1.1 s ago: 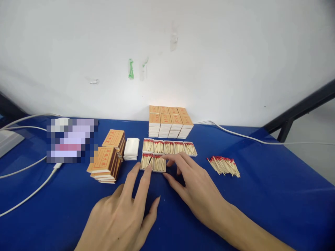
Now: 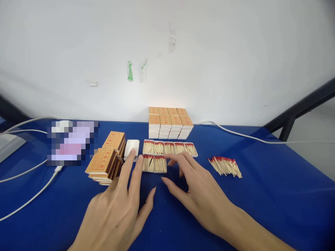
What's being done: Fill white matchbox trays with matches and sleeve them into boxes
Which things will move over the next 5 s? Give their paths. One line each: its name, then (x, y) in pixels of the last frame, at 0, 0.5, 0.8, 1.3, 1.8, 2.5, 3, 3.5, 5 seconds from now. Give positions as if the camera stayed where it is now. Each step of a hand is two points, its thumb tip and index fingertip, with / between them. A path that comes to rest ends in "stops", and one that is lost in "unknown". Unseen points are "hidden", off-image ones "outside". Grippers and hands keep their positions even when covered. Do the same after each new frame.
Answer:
empty white matchbox tray: (132, 147) (134, 150) (157, 159) (173, 185) (173, 204) (172, 213) (167, 209) (164, 207) (169, 205)
left hand: (144, 184)/(142, 157) (146, 186)/(143, 164) (156, 202)/(158, 177) (161, 215)/(169, 201) (158, 209)/(164, 194) (169, 224)/(172, 191) (163, 219)/(165, 193) (159, 213)/(162, 191) (178, 217)/(166, 190)
right hand: (167, 177)/(163, 158) (167, 178)/(162, 158) (174, 171)/(167, 156) (172, 171)/(169, 179) (168, 184)/(166, 195) (169, 194)/(161, 191) (175, 174)/(177, 183) (201, 153)/(206, 160) (215, 161)/(220, 169)

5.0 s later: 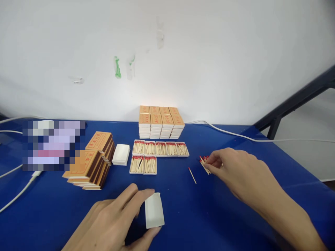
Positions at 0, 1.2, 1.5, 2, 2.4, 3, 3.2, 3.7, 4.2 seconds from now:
red-tipped match: (205, 167) (198, 172) (197, 173) (195, 174) (195, 174) (195, 174) (195, 174) hidden hidden
left hand: (163, 223)/(154, 193) (162, 223)/(154, 192) (161, 222)/(152, 191) (162, 224)/(153, 192) (159, 223)/(152, 193) (155, 221)/(153, 193) (155, 220)/(152, 192) (155, 219)/(152, 193) (159, 222)/(152, 193)
right hand: (205, 161)/(210, 169) (198, 164)/(202, 170) (198, 168)/(202, 175) (203, 162)/(206, 167) (205, 165)/(206, 170) (202, 162)/(205, 167) (203, 162)/(206, 167) (198, 166)/(205, 176) (202, 166)/(210, 176)

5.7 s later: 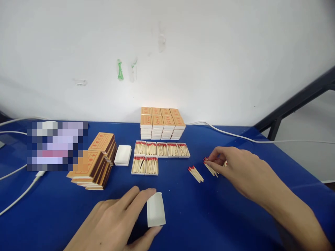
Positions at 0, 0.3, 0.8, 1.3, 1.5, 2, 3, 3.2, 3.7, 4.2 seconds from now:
left hand: (160, 217)/(156, 191) (161, 219)/(155, 193) (160, 217)/(156, 191) (156, 215)/(157, 193) (155, 216)/(157, 192) (153, 218)/(156, 193) (153, 218)/(157, 193) (152, 219)/(156, 194) (152, 218)/(156, 194) (154, 218)/(158, 195)
right hand: (210, 161)/(211, 165) (209, 165)/(214, 170) (209, 165)/(210, 171) (206, 163)/(209, 171) (209, 163)/(212, 170) (206, 167)/(210, 174) (204, 169)/(210, 176) (203, 170)/(210, 177) (203, 163)/(208, 173) (207, 166)/(213, 172)

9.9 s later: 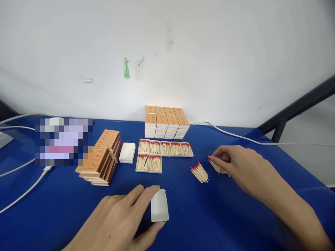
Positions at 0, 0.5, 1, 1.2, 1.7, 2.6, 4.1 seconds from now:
right hand: (211, 156)/(212, 162) (215, 160)/(215, 162) (210, 164)/(211, 169) (206, 164)/(207, 169) (206, 160)/(207, 164) (216, 159)/(220, 164) (211, 162)/(212, 167)

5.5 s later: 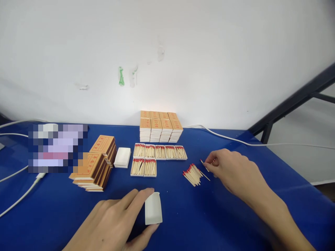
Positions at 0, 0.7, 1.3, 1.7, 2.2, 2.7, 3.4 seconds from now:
empty white matchbox tray: (153, 208) (159, 225) (160, 232) stops
left hand: (152, 217)/(156, 194) (151, 232)/(162, 207) (157, 248)/(165, 211) (158, 249)/(165, 211) (158, 244)/(165, 210) stops
right hand: (208, 163)/(208, 168) (211, 162)/(212, 164) (209, 162)/(209, 167) (208, 162)/(210, 166) (204, 156)/(208, 167) (208, 174)/(216, 177) (203, 172)/(208, 180)

